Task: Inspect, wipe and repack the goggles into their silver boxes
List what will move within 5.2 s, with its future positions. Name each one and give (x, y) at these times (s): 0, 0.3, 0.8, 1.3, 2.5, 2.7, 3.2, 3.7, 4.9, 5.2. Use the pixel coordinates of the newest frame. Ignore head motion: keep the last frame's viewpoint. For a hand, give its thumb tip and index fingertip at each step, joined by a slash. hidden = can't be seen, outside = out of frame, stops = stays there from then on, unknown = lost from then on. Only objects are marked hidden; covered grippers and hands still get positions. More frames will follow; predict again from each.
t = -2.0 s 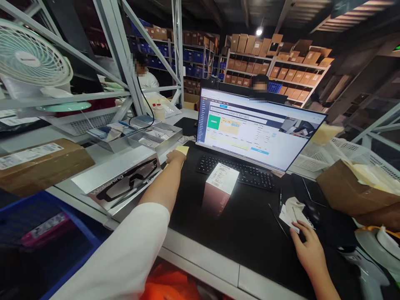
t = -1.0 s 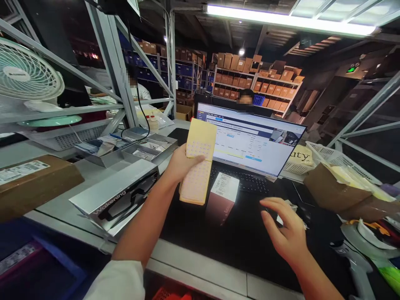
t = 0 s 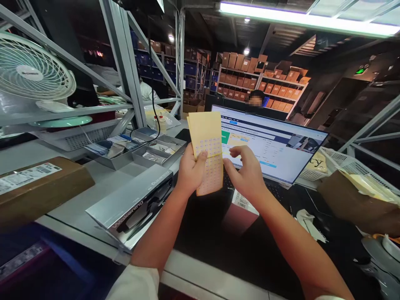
bundle of yellow sticker sheets: (207, 153) (224, 149) (229, 153) (225, 150) (229, 153) (228, 153) (202, 156) (200, 157) (186, 170) (186, 170)
left hand: (207, 150)/(204, 143) (220, 161)/(222, 157) (226, 167)/(228, 154) (222, 164)/(224, 156) (226, 166)/(226, 154) (225, 165)/(226, 154) (200, 151)/(201, 144) (199, 151)/(200, 145) (202, 140)/(197, 138) (217, 151)/(221, 146)
right hand: (224, 160)/(225, 153) (221, 156)/(222, 162) (231, 158)/(228, 165) (228, 157)/(228, 166) (231, 160)/(229, 161) (232, 160)/(229, 162) (261, 190)/(259, 193) (259, 206)/(256, 206) (257, 218)/(256, 201) (258, 218)/(256, 202)

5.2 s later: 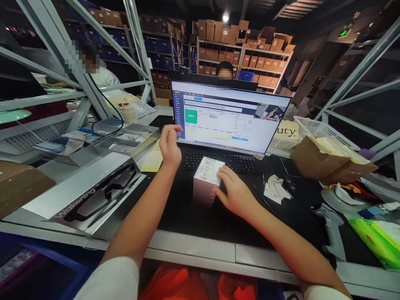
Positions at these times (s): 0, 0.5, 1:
silver goggles box: (207, 182) (208, 181) (344, 253)
left hand: (169, 128)/(179, 124) (200, 182)/(200, 152) (250, 212)/(256, 184)
right hand: (215, 188)/(214, 173) (235, 200)/(236, 189) outside

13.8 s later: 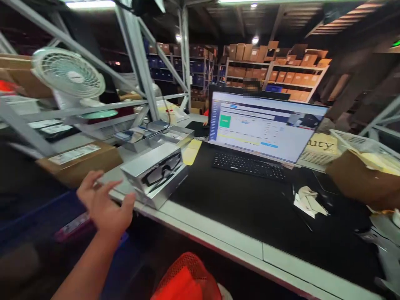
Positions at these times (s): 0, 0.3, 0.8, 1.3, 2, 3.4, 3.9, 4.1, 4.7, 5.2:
silver goggles box sleeve: (154, 169) (154, 169) (202, 172) (258, 174) (243, 181) (220, 178) (216, 170) (203, 154) (210, 167) (210, 160)
silver inner box tray: hidden hidden hidden hidden hidden (259, 197) (251, 199) (251, 193) (251, 202) (251, 201)
left hand: (137, 193)/(125, 180) (149, 182)/(124, 161) (181, 170)/(177, 156) unknown

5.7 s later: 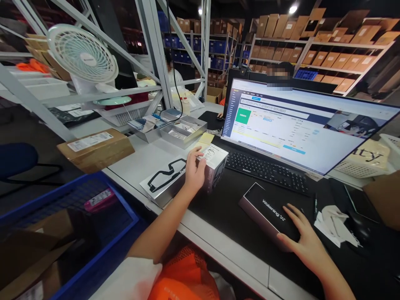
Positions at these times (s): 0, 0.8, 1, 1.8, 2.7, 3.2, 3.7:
silver inner box tray: (264, 220) (264, 220) (264, 220) (280, 201) (272, 195) stops
black goggles case: (272, 211) (268, 205) (268, 203) (254, 177) (257, 223) stops
small clear accessory bag: hidden hidden hidden (286, 205) (286, 205) (272, 197) (306, 201)
left hand: (204, 161)/(204, 157) (294, 235)/(297, 225) (295, 227)/(293, 205) (274, 200)/(270, 147) (263, 250)/(283, 226) stops
right hand: (280, 231)/(284, 208) (286, 231)/(309, 207) (284, 229)/(307, 206) (284, 223)/(295, 201) (296, 217)/(294, 200) (276, 201)/(273, 200) (320, 206)/(323, 212)

